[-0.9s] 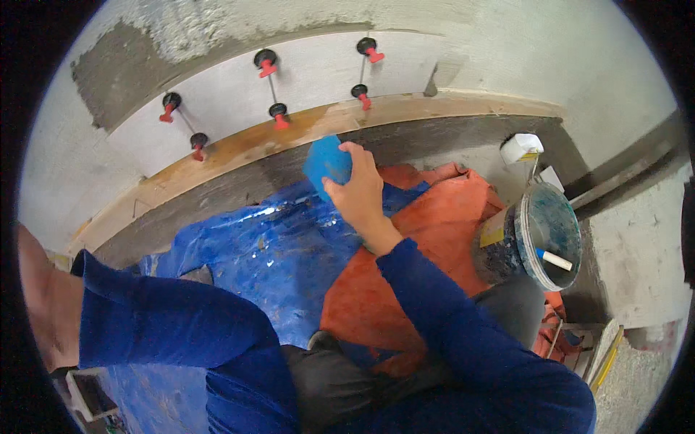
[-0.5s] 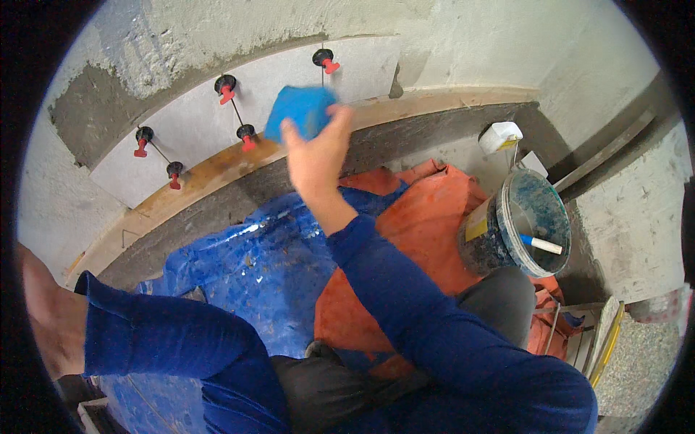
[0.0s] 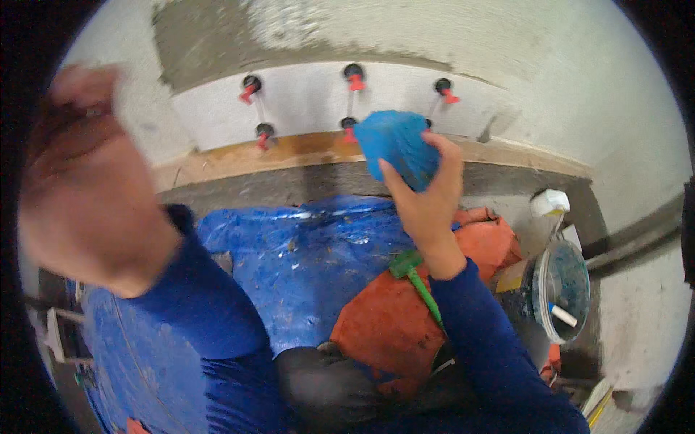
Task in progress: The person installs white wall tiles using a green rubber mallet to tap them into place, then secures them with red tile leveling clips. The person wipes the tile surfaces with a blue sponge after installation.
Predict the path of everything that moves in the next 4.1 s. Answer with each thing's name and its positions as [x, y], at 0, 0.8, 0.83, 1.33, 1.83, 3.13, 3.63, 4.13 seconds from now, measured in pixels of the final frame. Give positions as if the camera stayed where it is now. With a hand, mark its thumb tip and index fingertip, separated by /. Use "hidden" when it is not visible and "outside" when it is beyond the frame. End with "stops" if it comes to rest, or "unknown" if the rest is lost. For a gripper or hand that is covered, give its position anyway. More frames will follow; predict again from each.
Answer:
blue sponge: [397, 148] [225, 129] [230, 122] [296, 114] [235, 185] [436, 186] [543, 296] hidden
right hand: [382, 163]/[420, 131] [441, 259]/[424, 230] [444, 259]/[428, 232] [440, 263]/[426, 244] [465, 270]/[456, 255] [441, 190]/[444, 169] [538, 291]/[544, 280] [517, 309]/[514, 303]

